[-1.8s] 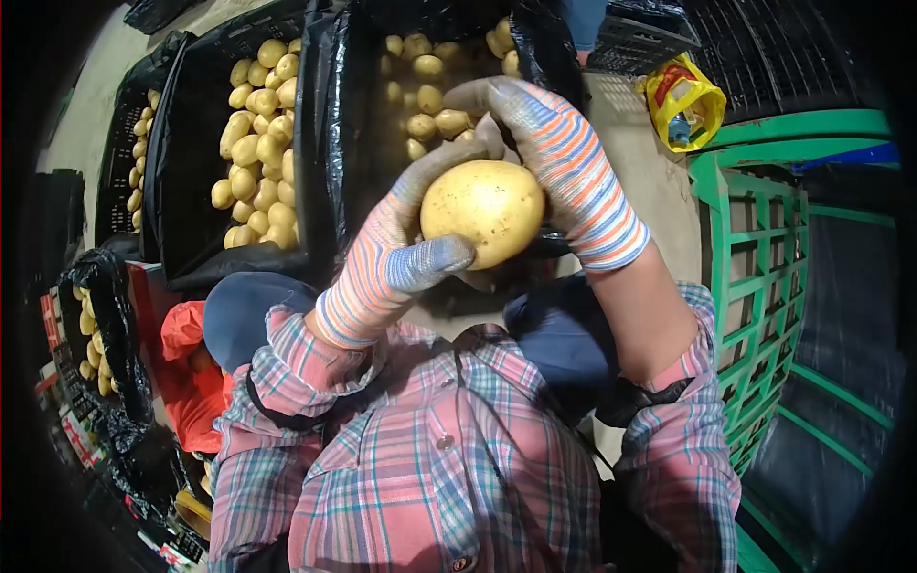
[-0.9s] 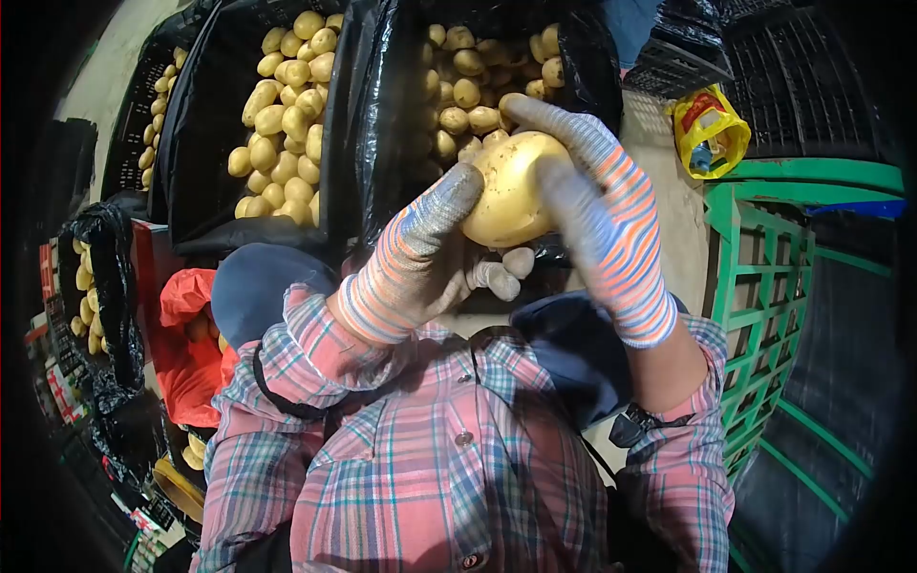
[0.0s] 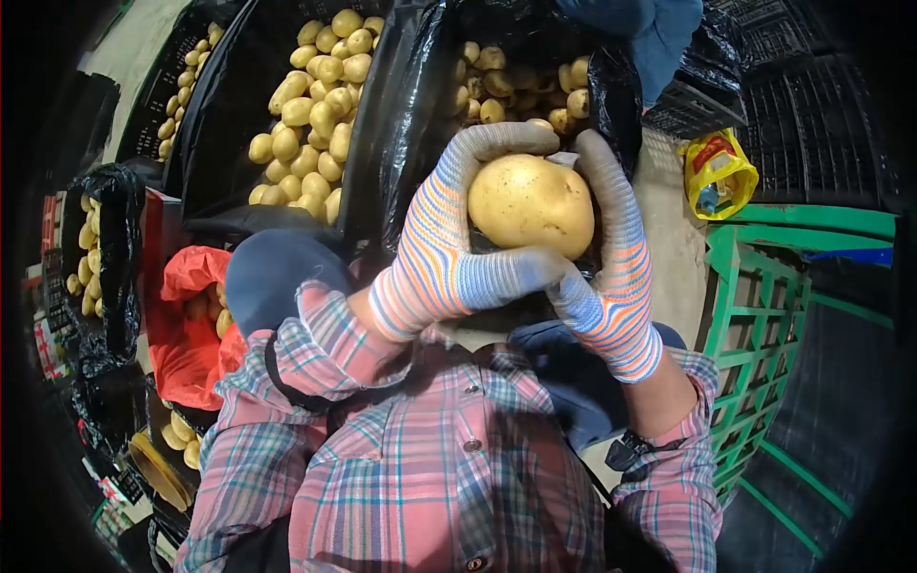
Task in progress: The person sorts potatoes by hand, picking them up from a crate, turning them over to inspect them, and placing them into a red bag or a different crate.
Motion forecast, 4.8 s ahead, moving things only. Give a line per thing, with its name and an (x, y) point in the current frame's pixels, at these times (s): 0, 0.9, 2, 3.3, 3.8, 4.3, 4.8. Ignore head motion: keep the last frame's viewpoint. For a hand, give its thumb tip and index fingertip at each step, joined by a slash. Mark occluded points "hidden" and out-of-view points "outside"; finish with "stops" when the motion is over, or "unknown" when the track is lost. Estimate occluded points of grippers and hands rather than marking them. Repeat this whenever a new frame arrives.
oval yellow potato: (532, 206) (508, 265) (485, 213) hidden hidden hidden hidden
speckled yellow potato: hidden hidden hidden hidden (514, 180) (544, 182) (564, 221)
left hand: (544, 193)/(554, 160) (497, 218)/(516, 217) (472, 181)/(495, 158) (340, 102)/(383, 92) (382, 102)/(416, 94) (515, 190)/(538, 133) (519, 191)/(556, 160)
right hand: (534, 271)/(590, 141) (533, 261)/(538, 199) (549, 203)/(477, 205) (515, 163)/(523, 156) (501, 191)/(515, 170) (516, 191)/(556, 126) (563, 208)/(586, 163)

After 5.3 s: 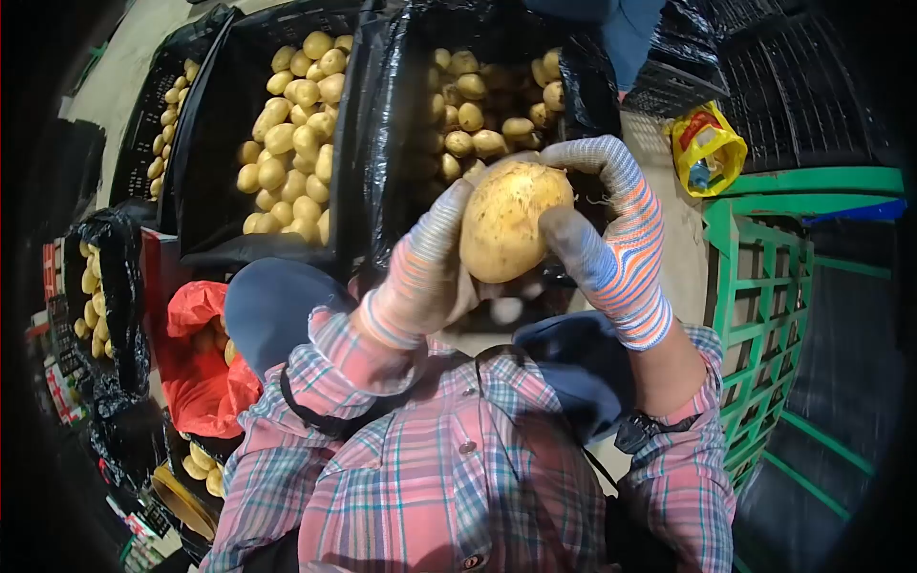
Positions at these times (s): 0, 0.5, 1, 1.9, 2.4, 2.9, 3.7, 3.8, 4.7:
speckled yellow potato: (513, 219) (130, 224) hidden hidden hidden hidden hidden hidden hidden
large yellow potato: hidden hidden hidden hidden (454, 198) (498, 166) (461, 242) (469, 258) (222, 397)
brown-blemished potato: hidden hidden hidden hidden hidden hidden (590, 191) (581, 194) (185, 315)
left hand: (454, 170)/(520, 183) (97, 238)/(123, 188) (114, 166)/(139, 134) (272, 89)/(320, 58) (307, 77)/(352, 67) (525, 238)/(490, 102) (450, 163)/(499, 173) (464, 158)/(523, 194) (166, 343)/(209, 331)
right hand: (544, 201)/(551, 172) (545, 167)/(532, 155) (504, 161)/(492, 160) (442, 163)/(478, 153) (459, 190)/(460, 195) (541, 159)/(508, 137) (650, 131)/(568, 113) (642, 135)/(564, 123) (550, 181)/(503, 151)

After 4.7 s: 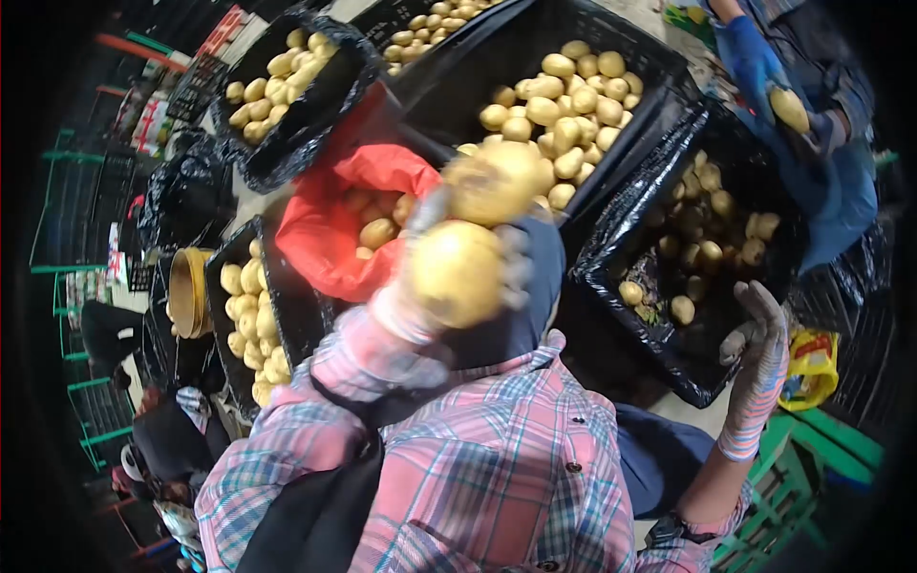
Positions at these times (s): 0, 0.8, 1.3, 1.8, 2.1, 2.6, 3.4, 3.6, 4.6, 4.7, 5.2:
large yellow potato: (456, 272) (686, 310) (714, 326) (764, 334) (756, 332) (745, 348) (729, 382) (729, 384) (733, 375) (733, 375) (720, 366)
left hand: (432, 180)/(515, 217) (711, 298)/(720, 263) (731, 284)/(753, 303) (759, 367)/(759, 306) (748, 383)/(764, 291) (737, 387)/(755, 315) (713, 427)/(748, 351) (708, 428)/(748, 351) (717, 419)/(751, 349) (717, 419)/(751, 348) (711, 409)/(735, 342)
right hand: (781, 325)/(755, 284) (644, 366)/(737, 251) (773, 324)/(757, 297) (803, 366)/(775, 303) (777, 360)/(785, 318) (791, 345)/(775, 326) (783, 311)/(758, 314) (772, 321)/(765, 312) (776, 317)/(756, 305) (772, 318)/(760, 305) (772, 310)/(763, 303)

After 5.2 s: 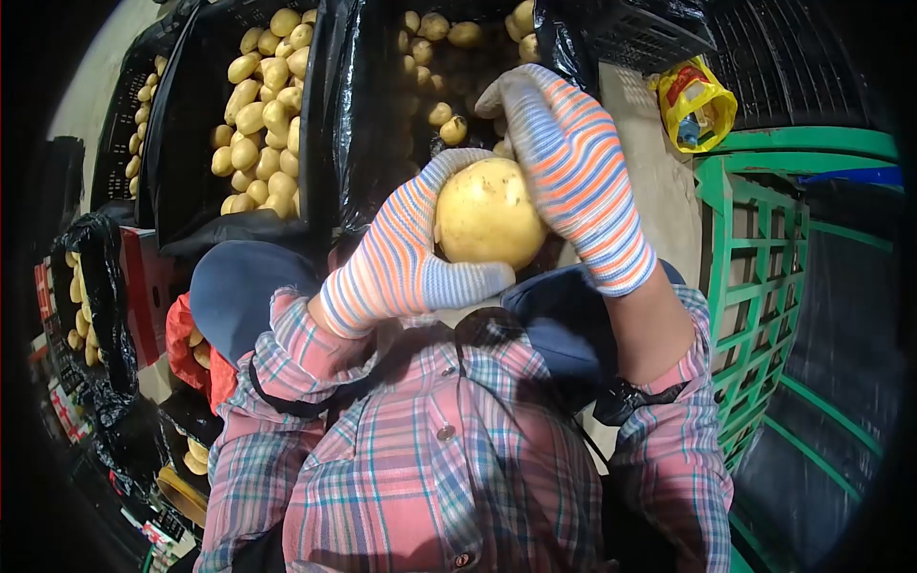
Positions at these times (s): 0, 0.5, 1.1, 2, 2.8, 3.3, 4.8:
large yellow potato: (490, 216) (501, 233) (453, 212) hidden hidden hidden hidden
smooth yellow potato: hidden hidden hidden hidden (469, 168) (450, 147) (397, 115)
left hand: (516, 281)/(499, 166) (499, 318)/(515, 169) (380, 142)/(455, 159) (71, 394)/(76, 372) (168, 31)/outside (274, 22)/(311, 19) (358, 69)/(461, 108)
right hand: (500, 88)/(494, 90) (530, 80)/(495, 97) (501, 104)/(476, 116) (419, 170)/(414, 179) (473, 138)/(475, 132) (447, 149)/(442, 138) (442, 60)/(425, 58)

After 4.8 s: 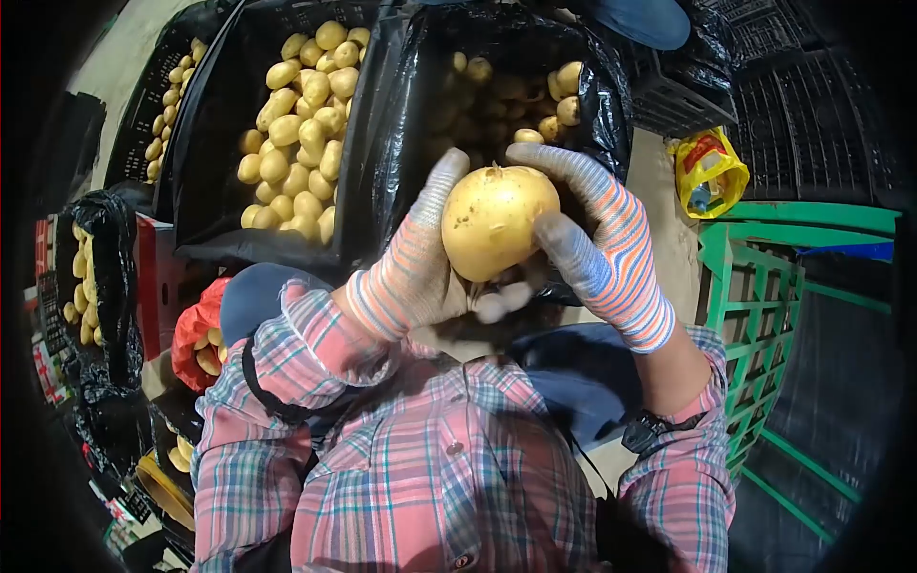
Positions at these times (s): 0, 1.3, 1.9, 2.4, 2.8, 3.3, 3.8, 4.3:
smooth yellow potato: (497, 222) (377, 147) (456, 266) (471, 305) (463, 308) (325, 383) (213, 483) (213, 499)
large potato with dark patches: hidden hidden (563, 198) (548, 211) (526, 190) (298, 242) (163, 434) (165, 457)
small speckled potato: hidden hidden (616, 281) (620, 264) (594, 270) (466, 257) (138, 319) hidden
left hand: (450, 149)/(537, 208) (331, 98)/(376, 89) (485, 182)/(515, 160) (506, 240)/(540, 179) (457, 192)/(532, 225) (246, 284)/(355, 225) (167, 469)/(181, 416) (167, 479)/(176, 441)
right hand: (551, 186)/(522, 162) (435, 231)/(443, 228) (636, 200)/(547, 222) (574, 286)/(594, 156) (608, 240)/(579, 142) (521, 221)/(449, 186) (100, 287)/(120, 304) (148, 461)/(139, 426)

